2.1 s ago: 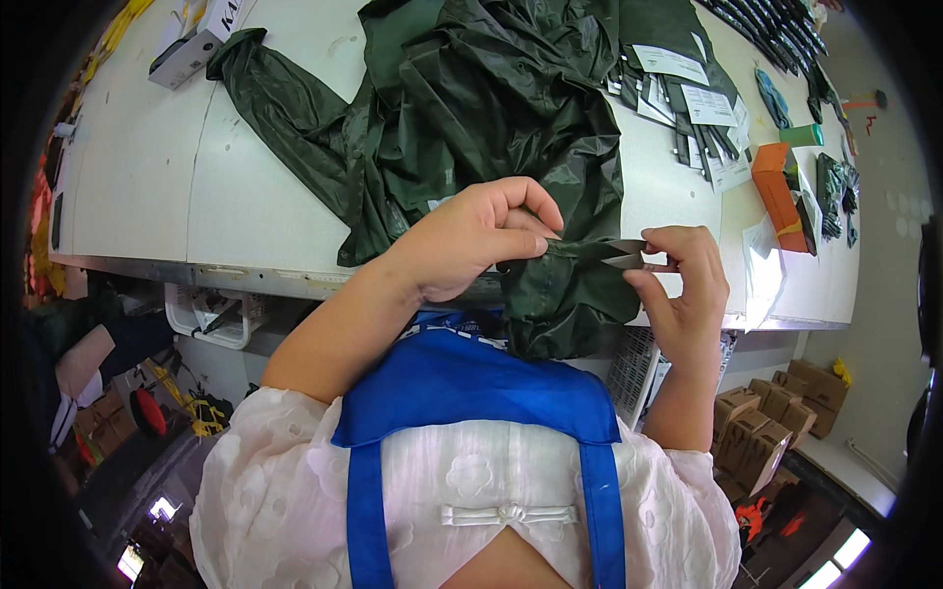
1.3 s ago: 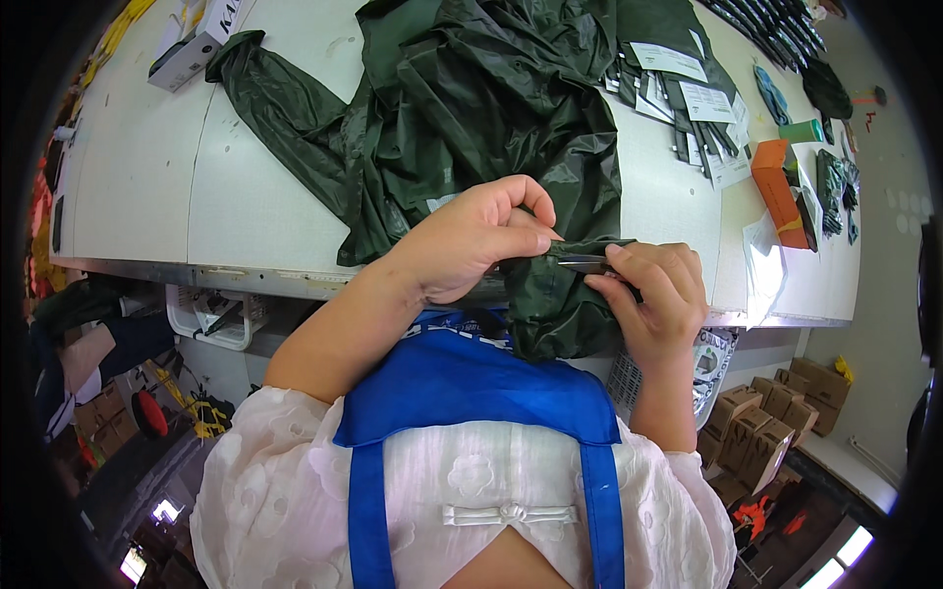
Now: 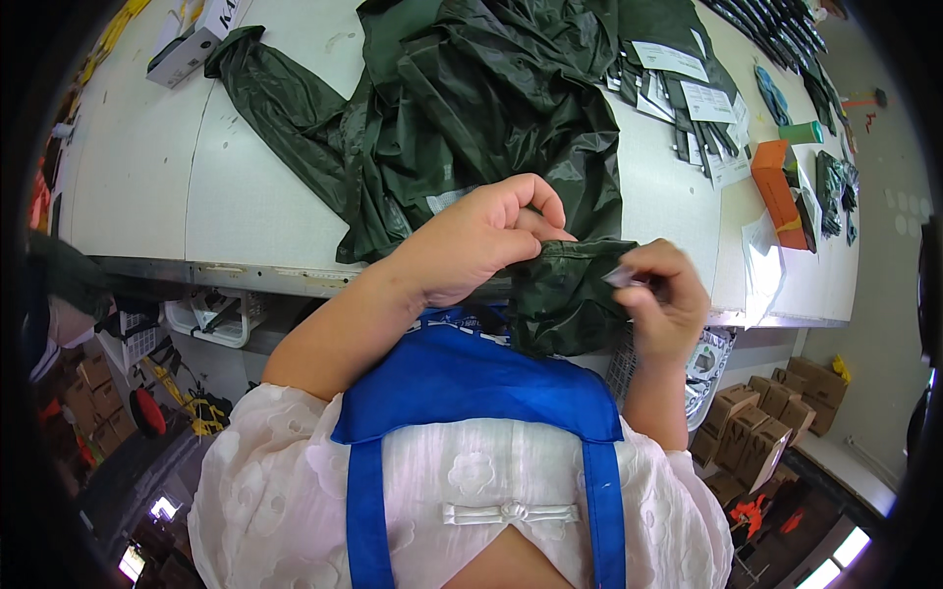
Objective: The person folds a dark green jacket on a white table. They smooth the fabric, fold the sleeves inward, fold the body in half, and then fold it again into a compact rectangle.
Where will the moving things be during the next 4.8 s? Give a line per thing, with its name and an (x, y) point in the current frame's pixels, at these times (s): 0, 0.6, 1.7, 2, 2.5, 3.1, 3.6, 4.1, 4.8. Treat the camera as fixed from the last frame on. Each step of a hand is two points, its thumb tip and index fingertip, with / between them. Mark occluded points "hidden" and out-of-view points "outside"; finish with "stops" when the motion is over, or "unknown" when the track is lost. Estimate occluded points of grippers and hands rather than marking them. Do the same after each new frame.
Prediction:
dark green jacket: (494, 125) (490, 122) (494, 129) (496, 133) (490, 128) (557, 127) (478, 136) (455, 126) (467, 124)
metal thread snips: (631, 277) (682, 317) (629, 276) (634, 270) (542, 229) (484, 207) (364, 180) (434, 209) (476, 253)
left hand: (538, 251)/(560, 225) (526, 262)/(563, 225) (543, 266)/(563, 235) (553, 274)/(568, 250) (372, 159)/(359, 130) (347, 218)/(324, 203) (297, 266)/(289, 272) (289, 257)/(285, 202) (383, 322)/(379, 246)
right hand: (594, 285)/(617, 263) (612, 295)/(614, 289) (621, 294)/(644, 261) (619, 282)/(646, 246) (813, 264)/(818, 247) (489, 214)/(473, 197) (351, 193)/(343, 198) (413, 225)/(377, 207) (430, 288)/(432, 245)

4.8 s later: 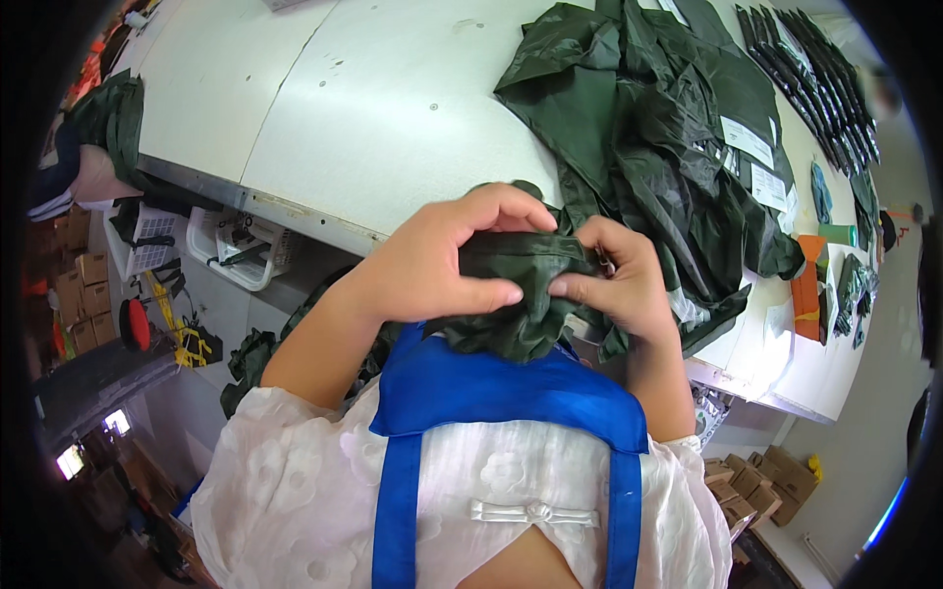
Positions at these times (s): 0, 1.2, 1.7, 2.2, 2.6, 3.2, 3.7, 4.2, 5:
dark green jacket: (641, 155) (649, 179) (655, 177) (626, 154) (601, 183) (607, 164) (611, 180) (593, 171) (583, 184)
metal thread snips: (606, 262) (635, 217) (811, 248) (762, 221) (587, 325) (667, 297) (722, 275) (647, 189) (663, 225)
left hand: (515, 300)/(530, 228) (397, 144)/(382, 97) (495, 69)/(496, 43) outside (454, 124)/(441, 124) (570, 10)/outside (557, 190)/(551, 174) (571, 267)/(583, 259) (547, 220)/(547, 203)
right hand: (556, 281)/(566, 243) (640, 213)/(656, 198) (798, 238)/(800, 233) (746, 211)/(737, 206) (586, 331)/(595, 315) (748, 276)/(742, 278) (710, 263)/(716, 255) (617, 189)/(629, 190) (641, 229)/(644, 208)

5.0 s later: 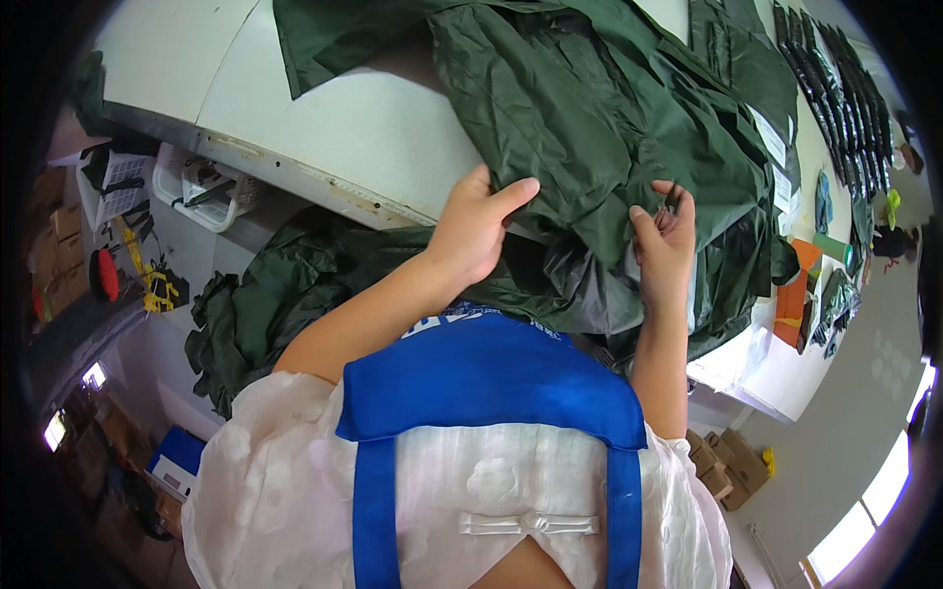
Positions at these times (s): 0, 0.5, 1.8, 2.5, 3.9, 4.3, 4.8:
dark green jacket: (582, 147) (585, 142) (573, 144) (574, 153) (587, 143) (571, 139) (562, 134)
metal thread snips: (667, 211) (604, 203) hidden (606, 207) (697, 220) (698, 213) hidden
left hand: (533, 184)/(535, 162) (536, 205)/(535, 166) (527, 205)/(517, 147) (527, 204)/(513, 135) (513, 198)/(492, 140) (517, 235)/(490, 153) (505, 132)/(513, 60)
right hand: (642, 210)/(648, 186) (577, 205)/(585, 181) (613, 216)/(614, 209) (607, 227)/(613, 197) (663, 210)/(669, 184) (651, 200)/(646, 186) (639, 157)/(619, 133)

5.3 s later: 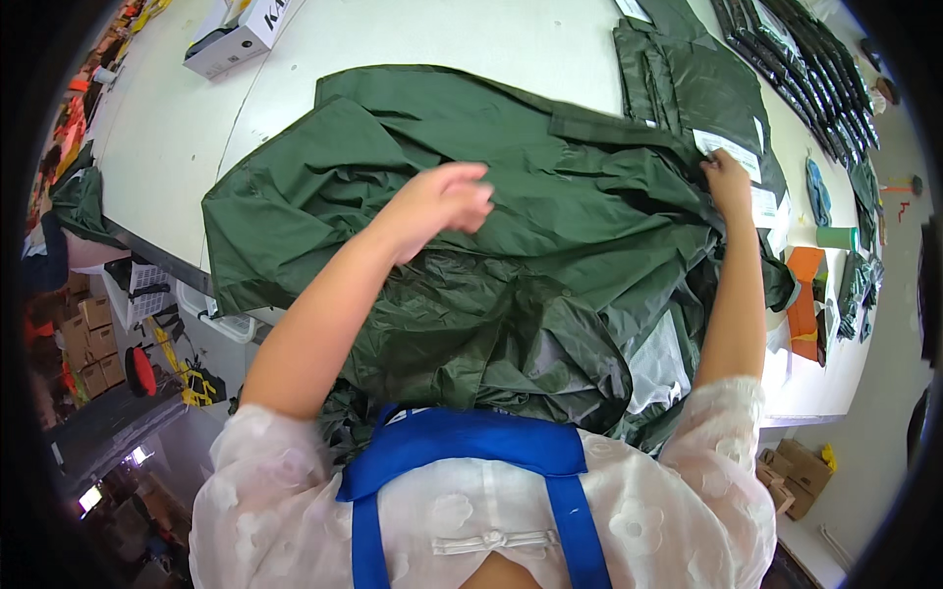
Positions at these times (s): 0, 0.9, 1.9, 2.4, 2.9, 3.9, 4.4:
dark green jacket: (508, 236) (498, 272) (517, 250) (536, 236) (487, 255) (508, 278) (505, 293)
metal thread snips: hidden (806, 206) (744, 249) (718, 266) (714, 293) (703, 343) (720, 346)
left hand: (489, 192)/(483, 174) (312, 274)/(334, 241) (561, 235)/(546, 213) (563, 369)/(590, 362) (556, 307)/(553, 266) (628, 323)/(657, 304) (641, 400)/(656, 369)
right hand: (704, 163)/(711, 158) (778, 185)/(766, 187) (618, 153)/(610, 137) (703, 251)/(703, 262) (611, 409)/(589, 402) (683, 338)/(712, 319) (702, 329)/(708, 317)

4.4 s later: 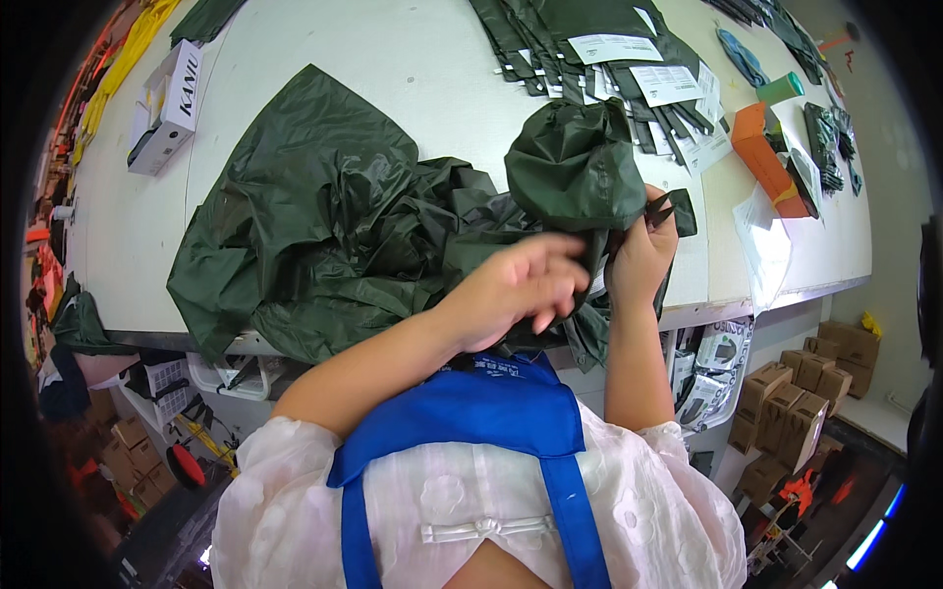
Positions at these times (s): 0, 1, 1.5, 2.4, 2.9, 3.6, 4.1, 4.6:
dark green jacket: (413, 236) (400, 237) (398, 235) (389, 229) (311, 240) (325, 248) (357, 244) (313, 258)
metal thread snips: (656, 212) (586, 238) (578, 233) (455, 221) (396, 218) (409, 243) hidden hidden
left hand: (564, 283)/(583, 253) (539, 234)/(541, 240) (540, 233)/(539, 240) (218, 185)/(239, 170) (339, 283)/(341, 227) (285, 222)/(276, 178) (294, 267)/(268, 259) (332, 295)/(315, 256)
right hand: (628, 201)/(627, 186) (577, 256)/(603, 223) (578, 247)/(602, 223) (710, 231)/(712, 211) (379, 261)/(368, 220) (389, 265)/(397, 200) (523, 91)/(531, 74) (366, 241)/(342, 234)

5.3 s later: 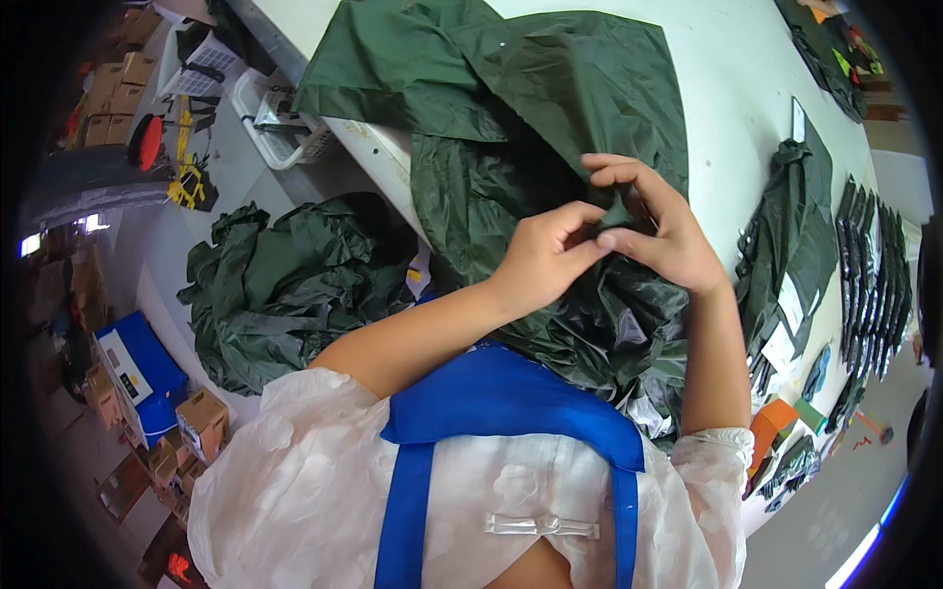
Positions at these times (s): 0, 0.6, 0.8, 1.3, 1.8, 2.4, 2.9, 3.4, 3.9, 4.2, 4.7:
dark green jacket: (553, 199) (604, 198) (601, 195) (566, 164) (565, 161) (541, 136) (590, 174) (587, 177) (621, 215) (622, 211) (577, 171)
metal thread snips: hidden hidden hidden (566, 150) (577, 171) hidden hidden hidden hidden (690, 235) hidden
left hand: (603, 253)/(603, 227) (500, 120)/(506, 111) (482, 140)/(476, 130) (546, 141)/(521, 132) (549, 137)/(535, 133) (574, 149)/(568, 143) (608, 186)/(612, 180) (614, 208)/(617, 200) (616, 231)/(617, 222) (634, 234)/(630, 219) (611, 259)/(598, 230)
right hand: (605, 225)/(601, 204) (869, 241)/(869, 239) (849, 222)/(847, 213) (556, 164)/(562, 152) (561, 179)/(565, 165) (626, 179)/(625, 169) (640, 194)/(650, 195) (644, 192)/(653, 195) (638, 205)/(649, 202) (655, 212)/(653, 210) (659, 247)/(673, 216)

